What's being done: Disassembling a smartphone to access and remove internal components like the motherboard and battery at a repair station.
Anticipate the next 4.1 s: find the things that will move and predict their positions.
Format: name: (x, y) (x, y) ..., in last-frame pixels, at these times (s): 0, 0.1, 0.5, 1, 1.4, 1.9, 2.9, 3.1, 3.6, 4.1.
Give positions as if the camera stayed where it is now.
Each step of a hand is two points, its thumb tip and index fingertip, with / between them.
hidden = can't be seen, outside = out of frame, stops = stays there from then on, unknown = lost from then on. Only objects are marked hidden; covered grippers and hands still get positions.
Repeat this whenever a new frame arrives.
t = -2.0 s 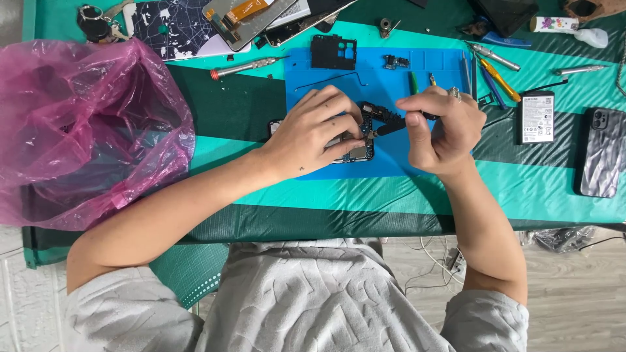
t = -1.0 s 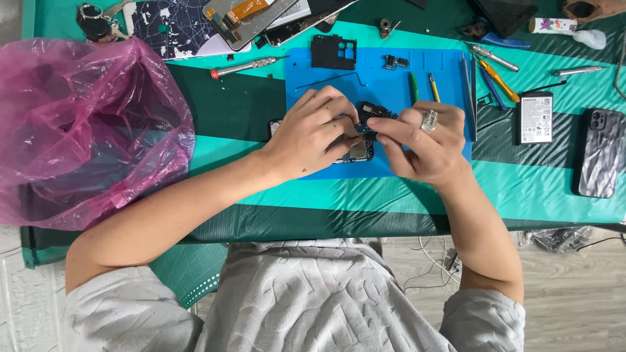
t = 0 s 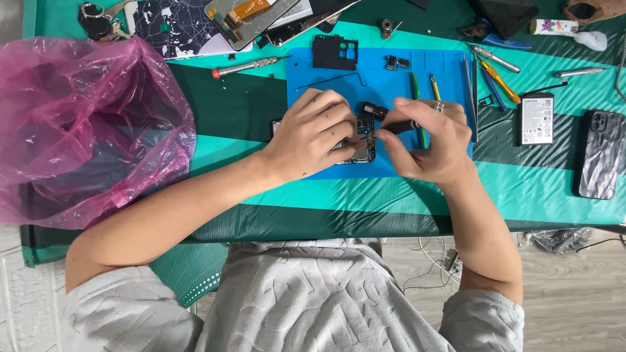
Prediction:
black precision screwdriver: (401, 126) (403, 124) (408, 101) (410, 97) (410, 97) (412, 97) (417, 96) (427, 111) (436, 114) (431, 122)
left hand: (363, 135)/(347, 140) (361, 134)/(346, 141) (369, 139)/(348, 136) (370, 136)/(344, 138) (369, 134)/(343, 137) (368, 133)/(343, 136) (370, 138)/(349, 130) (367, 141)/(355, 132) (357, 127)/(361, 121) (357, 125)/(362, 125)
right hand: (382, 133)/(398, 102) (384, 131)/(400, 100) (387, 99)/(412, 66) (387, 89)/(412, 71) (386, 91)/(413, 70) (388, 90)/(414, 72) (399, 83)/(427, 64) (414, 100)/(450, 86) (422, 103)/(464, 94) (415, 112)/(457, 109)

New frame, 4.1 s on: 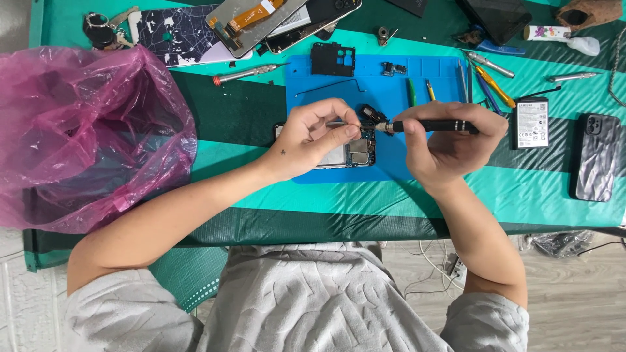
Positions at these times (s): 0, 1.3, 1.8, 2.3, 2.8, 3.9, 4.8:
black precision screwdriver: (426, 125) (422, 123) (421, 123) (416, 127) (412, 116) (401, 122) (401, 122)
left hand: (354, 129)/(359, 129) (352, 127)/(356, 127) (351, 126)/(356, 126) (351, 128)/(358, 125) (358, 149)/(365, 134) (361, 160)/(354, 148) (360, 160)/(356, 148)
right hand: (410, 116)/(451, 112) (402, 115)/(443, 111) (400, 114)/(443, 111) (394, 120)/(439, 114) (396, 107)/(412, 84) (374, 115)/(374, 100) (376, 114)/(376, 99)

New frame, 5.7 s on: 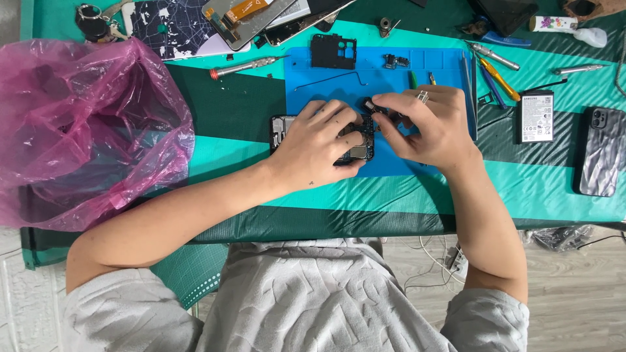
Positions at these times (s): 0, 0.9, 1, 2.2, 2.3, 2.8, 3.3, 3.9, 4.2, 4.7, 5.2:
black precision screwdriver: (405, 119) (427, 88) (432, 92) (420, 119) stops
left hand: (360, 155)/(355, 142) (361, 168)/(366, 113) (356, 169)/(363, 113) (356, 165)/(358, 125) (357, 165)/(357, 124) (358, 165)/(354, 125) stops
right hand: (372, 110)/(373, 99) (419, 71)/(437, 48) (426, 82)/(440, 61) (415, 119)/(434, 106) (416, 117)/(433, 106) stops

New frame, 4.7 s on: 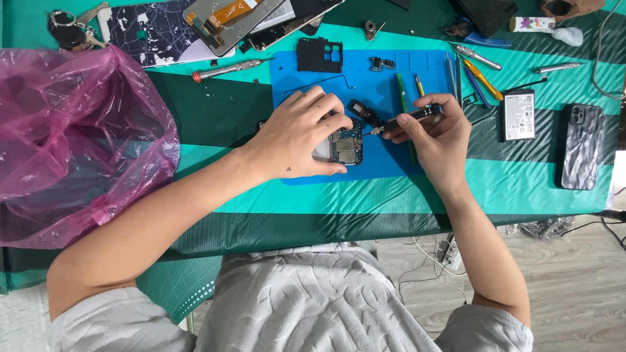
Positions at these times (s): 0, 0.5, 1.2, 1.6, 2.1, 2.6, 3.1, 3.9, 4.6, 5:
black precision screwdriver: (405, 119) (405, 119) (407, 122) (406, 128) (384, 130) (372, 137) (386, 129) (382, 116) (392, 112) (401, 100)
left hand: (346, 169)/(339, 131) (347, 169)/(339, 131) (345, 168)/(341, 129) (345, 170)/(341, 129) (344, 169)/(340, 129) (345, 169)/(342, 127) (345, 169)/(340, 128) (345, 173)/(345, 122) (345, 172)/(346, 121) (341, 173)/(350, 120)
right hand: (400, 117)/(413, 106) (400, 117)/(415, 105) (404, 120)/(420, 105) (405, 123)/(420, 105) (378, 129)/(376, 102) (352, 144)/(351, 125) (380, 125)/(372, 106) (370, 114)/(376, 89) (384, 108)/(393, 81) (392, 99)/(408, 59)

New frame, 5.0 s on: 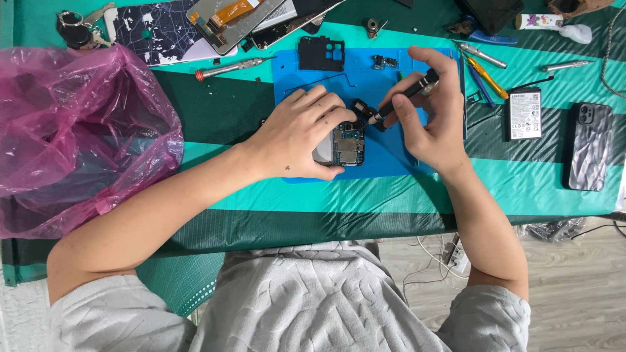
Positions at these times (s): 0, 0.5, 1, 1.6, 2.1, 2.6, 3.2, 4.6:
opened smartphone chassis: (313, 142) (313, 141) (317, 143) (314, 143) (314, 143) (314, 143) (313, 142) (325, 119)
black precision screwdriver: (403, 97) (447, 72) (500, 40) (427, 84) (403, 81) (399, 81) (399, 103) (398, 113)
left hand: (343, 171)/(353, 118) (342, 171)/(353, 120) (344, 169)/(350, 122) (342, 169)/(346, 129) (343, 168)/(346, 128) (343, 168)/(345, 130) (342, 169)/(351, 115) (323, 88)/(316, 65)
right hand: (395, 96)/(410, 56) (430, 64)/(457, 30) (461, 35)/(499, 3) (393, 79)/(406, 77) (403, 84)/(367, 73) (408, 92)/(363, 65) (397, 85)/(374, 72) (399, 84)/(389, 82)

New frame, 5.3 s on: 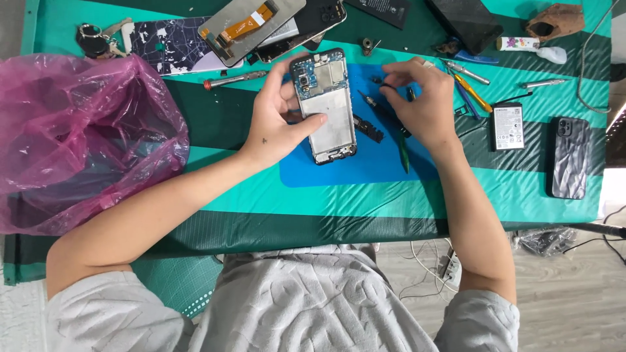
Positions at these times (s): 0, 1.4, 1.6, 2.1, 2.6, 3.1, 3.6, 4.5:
opened smartphone chassis: (324, 107) (333, 98) (320, 84) (307, 66) stops
small charging circuit board: (382, 80) (391, 93) (381, 102) (359, 123) (350, 123) (344, 120) (340, 119) (336, 118)
left hand: (328, 116)/(306, 57) (337, 129)/(318, 61) (331, 110)/(306, 59) (318, 100)/(296, 58) (328, 118)/(291, 48) (334, 125)/(290, 49) stops
right hand: (382, 88)/(384, 69) (388, 102)/(397, 80) (386, 104)/(389, 91) (370, 124)/(370, 114) (362, 124)/(362, 115) (357, 128)/(358, 118) (355, 125)/(356, 117) (356, 120)/(355, 114)

